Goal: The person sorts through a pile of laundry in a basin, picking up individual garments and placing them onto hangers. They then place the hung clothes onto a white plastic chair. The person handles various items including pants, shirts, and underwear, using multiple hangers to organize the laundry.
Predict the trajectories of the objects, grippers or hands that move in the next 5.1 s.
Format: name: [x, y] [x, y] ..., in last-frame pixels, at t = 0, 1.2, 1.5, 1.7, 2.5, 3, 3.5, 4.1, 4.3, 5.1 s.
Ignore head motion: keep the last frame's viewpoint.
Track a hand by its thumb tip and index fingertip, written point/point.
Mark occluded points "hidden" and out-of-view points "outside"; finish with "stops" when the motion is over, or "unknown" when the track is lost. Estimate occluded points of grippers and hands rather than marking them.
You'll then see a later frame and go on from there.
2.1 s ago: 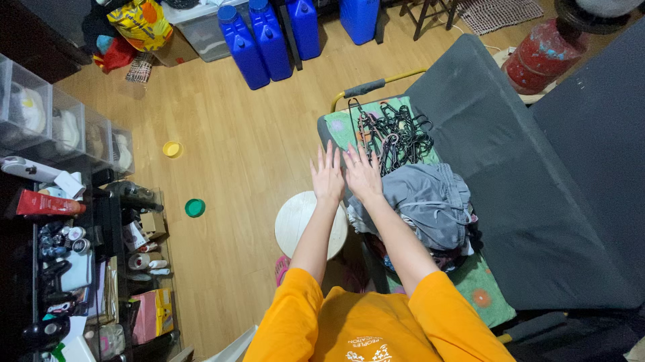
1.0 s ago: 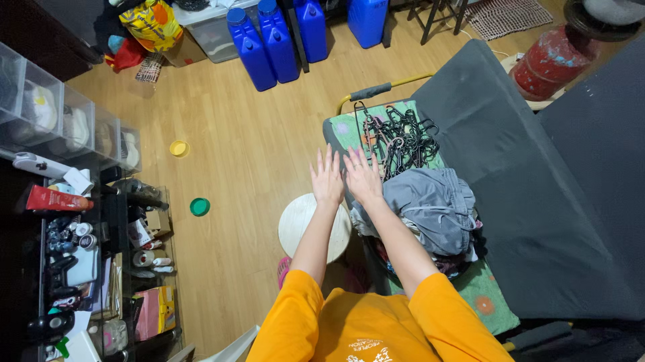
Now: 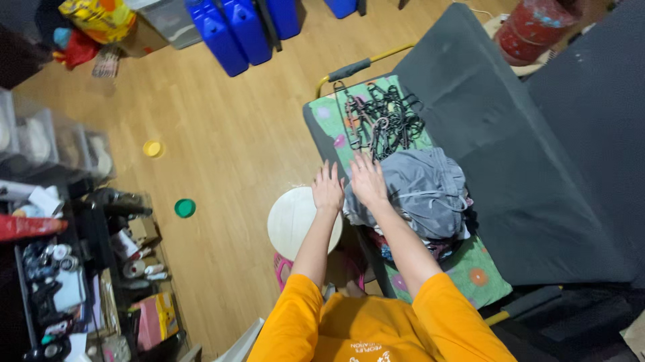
black basin of laundry: [413, 219] [407, 227] [406, 228] [404, 226] [369, 192] [317, 232] [317, 218] [296, 207] [290, 202] [288, 209]
gray drawstring shorts: [418, 191] [418, 191] [413, 188] [413, 187] [367, 160] [295, 199] [299, 186] [273, 179] [263, 174] [253, 176]
left hand: [344, 179]/[334, 162] [358, 178]/[341, 189] [365, 183]/[342, 191] [365, 184]/[342, 189] [314, 168]/[292, 177] [257, 230]/[242, 238] [296, 183]/[280, 164] [268, 179]/[252, 164] [262, 174]/[243, 161] [262, 172]/[243, 161]
right hand: [354, 176]/[351, 161] [469, 202]/[478, 211] [462, 199]/[474, 214] [464, 196]/[472, 217] [431, 152]/[432, 165] [355, 169]/[368, 180] [360, 176]/[384, 180] [338, 155]/[349, 168] [329, 145]/[342, 156] [297, 128]/[308, 118]

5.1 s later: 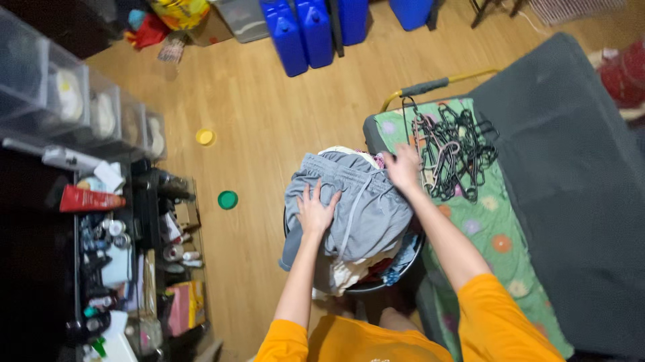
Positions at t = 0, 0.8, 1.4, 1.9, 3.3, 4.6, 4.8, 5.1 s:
gray drawstring shorts: [348, 211] [327, 216] stops
white plastic chair: hidden outside outside outside outside [240, 157] [237, 163] [238, 165]
left hand: [340, 197]/[318, 180] outside outside outside outside [201, 105]/[187, 84] [193, 109]/[184, 93] [195, 117]/[185, 87]
right hand: [383, 153]/[396, 143] outside outside outside outside [252, 106]/[261, 93] [252, 118]/[260, 95] [253, 123]/[264, 95]

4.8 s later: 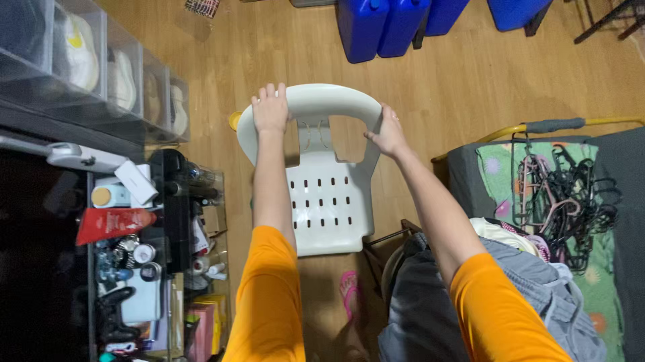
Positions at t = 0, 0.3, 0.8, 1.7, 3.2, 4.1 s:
gray drawstring shorts: [514, 297] [514, 297] [514, 297] [514, 297] [497, 309] [499, 274]
white plastic chair: [317, 173] [318, 175] [331, 172] [343, 181] stops
black clothes hanger: [520, 179] [520, 179] [520, 179] [522, 178] [644, 213] [586, 232]
left hand: [287, 110]/[280, 88] [289, 122]/[284, 82] [353, 118]/[352, 80] [546, 222]/[536, 203] [627, 299]/[629, 278] [608, 295]/[614, 279]
right hand: [366, 134]/[381, 106] [363, 138]/[381, 103] [414, 150]/[424, 121] [524, 197]/[535, 191] [638, 205]/[635, 178] [564, 278]/[565, 252]

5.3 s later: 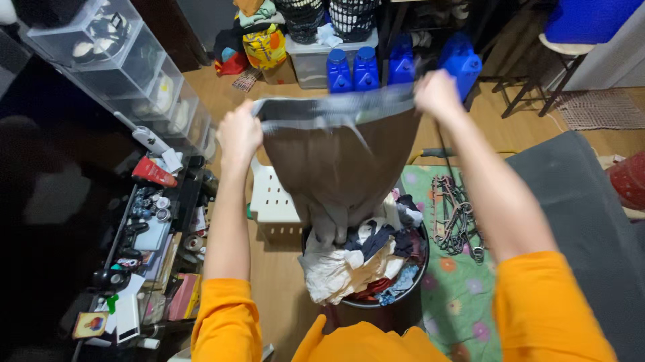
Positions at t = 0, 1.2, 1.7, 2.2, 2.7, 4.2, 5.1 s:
gray drawstring shorts: [338, 156] [316, 132] [323, 133] [377, 123] [365, 113] [316, 120] [342, 165]
black clothes hanger: [443, 146] [419, 91] [343, 111] [371, 69] [353, 54] [307, 79] [329, 128]
left hand: [256, 115]/[254, 107] [312, 56]/[309, 71] [242, 60]/[240, 60] [288, 133]/[287, 114] [318, 94]/[310, 79] [337, 183]/[310, 177] [335, 111]/[317, 109]
right hand: [416, 85]/[417, 90] [462, 84]/[440, 81] [379, 116]/[372, 116] [376, 69]/[379, 64] [345, 75]/[345, 66] [333, 69]/[351, 69] [354, 134]/[363, 131]

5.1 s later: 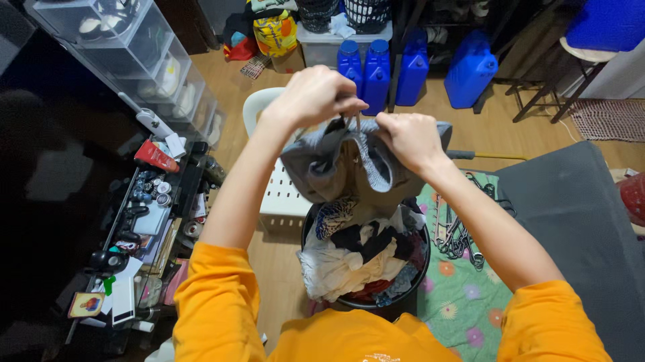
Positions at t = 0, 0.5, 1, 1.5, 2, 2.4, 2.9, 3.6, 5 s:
gray drawstring shorts: [358, 161] [364, 170] [365, 178] [362, 172] [370, 180] [370, 177] [370, 190] [368, 189] [360, 197]
black clothes hanger: [351, 123] [350, 106] [341, 136] [357, 115] [359, 125] [361, 124] [359, 152] [366, 146] [341, 162]
left hand: [362, 106]/[342, 103] [330, 133]/[322, 135] [351, 125]/[342, 122] [332, 152]/[336, 135] [348, 153]/[351, 139] [350, 168]/[361, 150] [368, 197]/[369, 194] [371, 192]/[371, 181] [345, 172]/[338, 155]
right hand: [376, 130]/[386, 128] [386, 133]/[387, 125] [381, 154]/[375, 144] [388, 146]/[386, 137] [387, 155]/[389, 145] [387, 157]/[390, 150] [385, 175]/[372, 151] [373, 168]/[376, 168] [366, 171]/[370, 175]

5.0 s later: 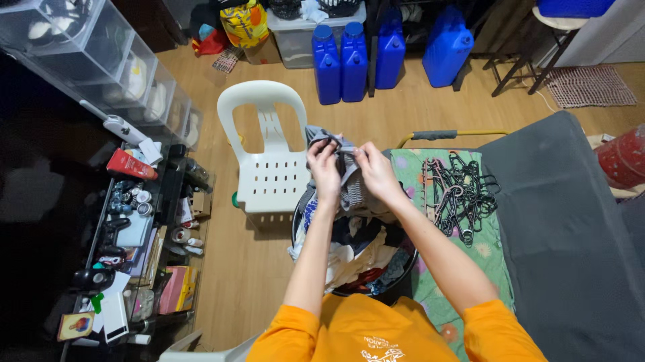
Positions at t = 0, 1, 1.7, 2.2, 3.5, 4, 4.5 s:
gray drawstring shorts: [351, 179] [356, 196] [355, 192] [358, 188] [358, 199] [358, 203] [352, 202]
black clothes hanger: [331, 144] [328, 176] [325, 178] [328, 178] [327, 191] [325, 189] [320, 192]
left hand: [334, 153]/[327, 136] [333, 180]/[340, 174] [318, 183]/[325, 172] [328, 184]/[328, 172] [345, 193]/[335, 181] [336, 195]/[329, 195] [322, 190]/[318, 192]
right hand: [356, 151]/[360, 156] [348, 184]/[345, 188] [335, 194]/[340, 187] [335, 202]/[336, 192] [346, 183]/[346, 193] [339, 204]/[342, 181] [347, 191]/[355, 177]

